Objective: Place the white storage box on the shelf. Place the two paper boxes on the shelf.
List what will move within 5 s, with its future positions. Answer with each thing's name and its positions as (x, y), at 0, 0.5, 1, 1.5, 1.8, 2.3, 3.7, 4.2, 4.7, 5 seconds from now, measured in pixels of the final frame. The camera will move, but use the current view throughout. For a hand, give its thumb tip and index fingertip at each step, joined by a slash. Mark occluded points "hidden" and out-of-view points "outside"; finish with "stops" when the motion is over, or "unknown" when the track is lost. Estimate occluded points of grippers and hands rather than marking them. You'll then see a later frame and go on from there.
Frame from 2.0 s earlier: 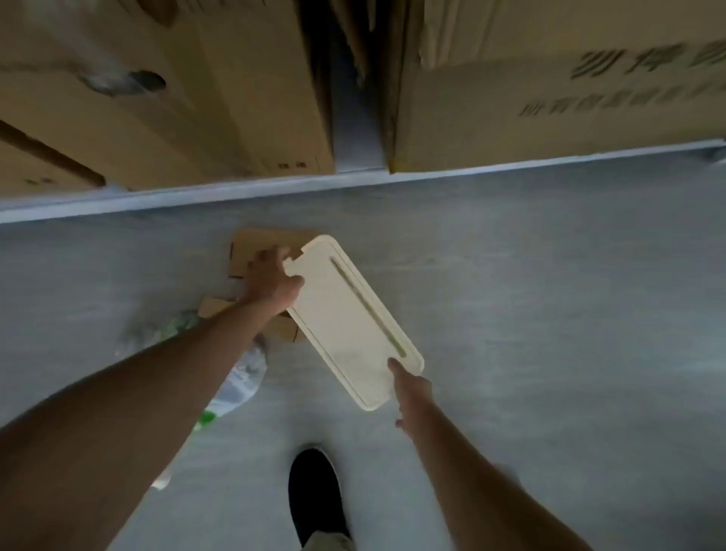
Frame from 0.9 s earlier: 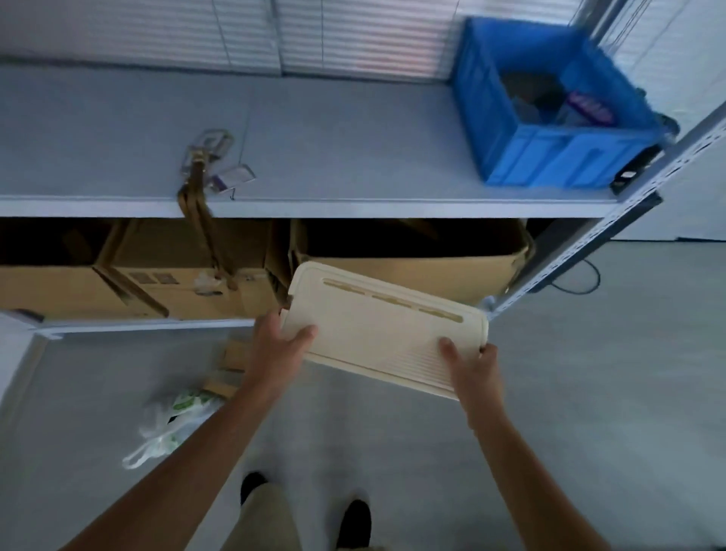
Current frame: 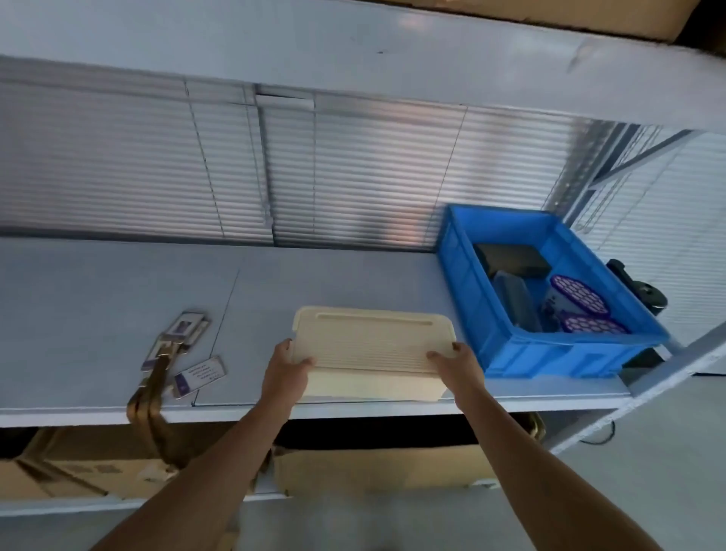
white lidded storage box: (372, 352) (388, 323) (389, 271) (387, 248) stops
small brown cardboard box: outside outside outside outside outside outside outside outside outside (80, 545)
small brown cardboard box: outside outside outside outside outside outside outside outside outside (151, 530)
left hand: (315, 358)/(298, 344) (336, 334)/(326, 329) (344, 268)/(334, 274) (347, 241)/(336, 246) (336, 264)/(333, 267) outside outside outside outside outside/(127, 542)
right hand: (429, 350)/(448, 343) (439, 325)/(456, 332) (426, 266)/(442, 276) (422, 244)/(431, 252) (420, 268)/(421, 275) (270, 473)/(278, 481) outside outside outside/(107, 530) (182, 524)/(181, 509)

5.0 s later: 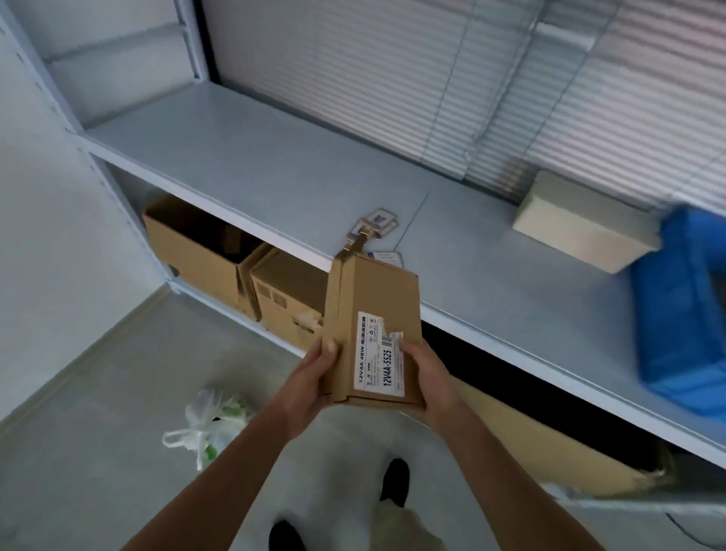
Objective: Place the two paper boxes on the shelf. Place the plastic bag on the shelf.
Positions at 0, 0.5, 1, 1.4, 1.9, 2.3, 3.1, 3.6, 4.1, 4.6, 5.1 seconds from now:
small brown cardboard box: (334, 318) (500, 286) (527, 302) (546, 313) (566, 325) (572, 286) (563, 270) stops
small brown cardboard box: (380, 332) (527, 310) (554, 302) (559, 294) (568, 298) (576, 267) (573, 249) stops
white plastic bag with green print: (213, 427) (213, 427) (213, 427) (213, 427) (213, 427) (213, 427) (213, 427) (213, 427) (215, 420) (215, 436) (245, 407)
left hand: (342, 342)/(349, 335) (494, 314)/(461, 304) (535, 289)/(512, 273) (531, 273)/(519, 284) (554, 301)/(516, 281) (552, 263)/(539, 258) (454, 312)/(455, 307) (193, 468)/(192, 470) (204, 421)/(184, 428) (184, 411)/(185, 411) (190, 377)/(201, 373)
right hand: (396, 341)/(388, 334) (535, 316)/(524, 323) (631, 283)/(598, 279) (608, 284)/(595, 289) (601, 315)/(614, 314) (595, 295)/(609, 291) (532, 321)/(531, 325) (270, 409)/(270, 410) (221, 436)/(208, 403) (208, 414)/(209, 411) (228, 374)/(225, 369)

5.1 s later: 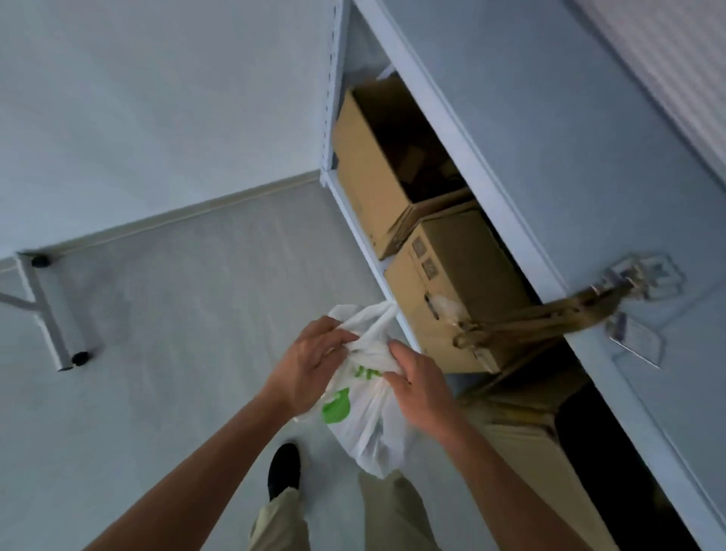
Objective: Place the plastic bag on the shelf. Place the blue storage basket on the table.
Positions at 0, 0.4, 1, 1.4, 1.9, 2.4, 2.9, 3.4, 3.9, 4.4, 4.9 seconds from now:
white plastic bag with green print: (363, 392) (553, 494) outside outside outside outside outside stops
left hand: (344, 348)/(354, 345) (659, 456)/(663, 403) outside outside outside outside outside outside outside outside outside
right hand: (383, 371)/(377, 355) outside outside outside outside outside outside outside outside outside outside

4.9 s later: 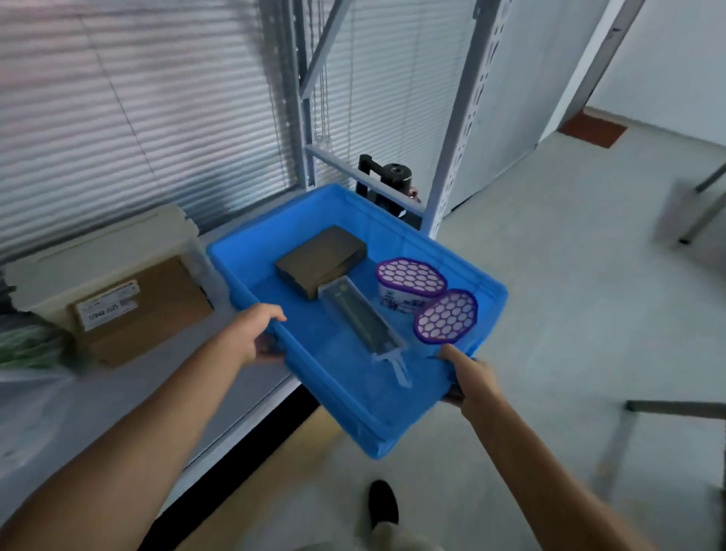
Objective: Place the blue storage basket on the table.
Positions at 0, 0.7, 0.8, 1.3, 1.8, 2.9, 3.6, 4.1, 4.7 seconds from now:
blue plastic storage basket: (357, 312) outside outside hidden hidden hidden hidden hidden hidden
left hand: (287, 322)/(279, 322) outside outside unknown
right hand: (435, 354)/(440, 355) outside outside unknown

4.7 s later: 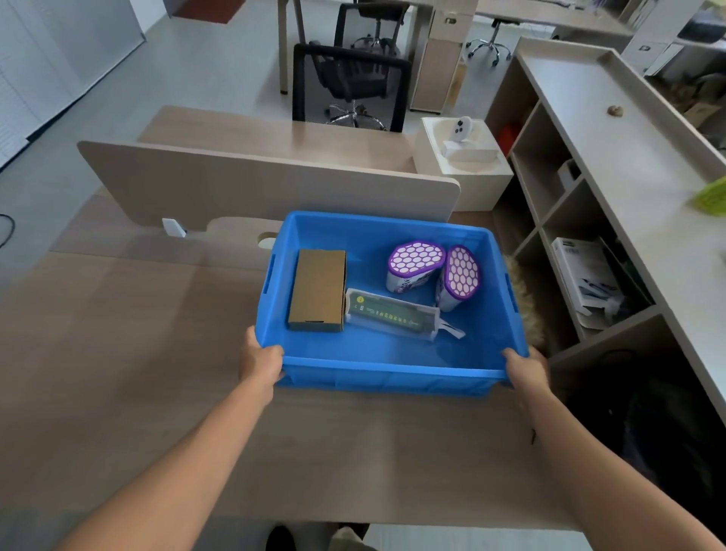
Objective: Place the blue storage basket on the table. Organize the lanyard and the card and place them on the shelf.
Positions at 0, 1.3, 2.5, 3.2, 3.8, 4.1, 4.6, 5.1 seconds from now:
blue plastic storage basket: (389, 302) (322, 348) hidden hidden hidden hidden hidden hidden
left hand: (276, 352)/(270, 327) outside outside unknown
right hand: (503, 353)/(511, 350) outside outside unknown

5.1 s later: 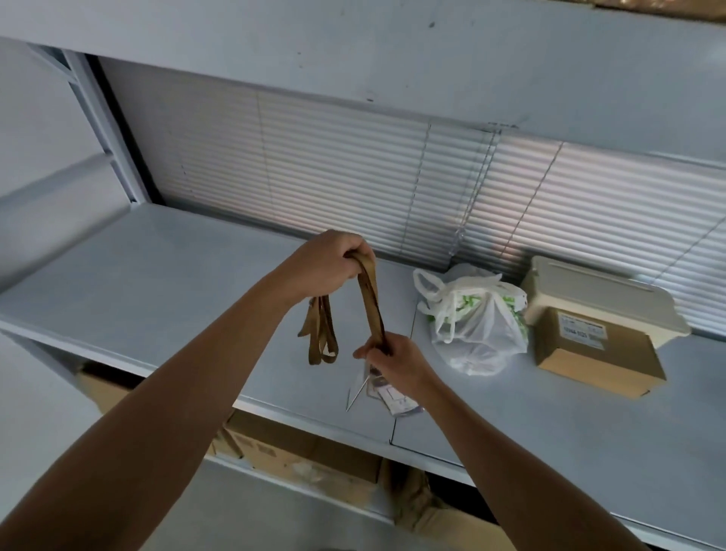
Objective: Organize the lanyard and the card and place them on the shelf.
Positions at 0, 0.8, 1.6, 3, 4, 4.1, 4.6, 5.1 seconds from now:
brown lanyards with ID cards: (372, 335) (419, 373) (418, 372) (346, 391) (409, 353) (410, 331) (381, 288) (371, 299)
left hand: (359, 265)/(376, 269) (387, 326)/(371, 319) (409, 371)/(422, 385) (369, 394)/(379, 395) (391, 360)/(404, 346) (386, 340)/(399, 327) (357, 290)/(359, 279) (376, 288)/(377, 283)
right hand: (366, 351)/(358, 357) (434, 341)/(426, 344) (429, 328)/(419, 322) (363, 347)/(370, 368) (403, 292)/(404, 317) (428, 287)/(410, 312) (403, 383)/(399, 373) (378, 366)/(382, 352)

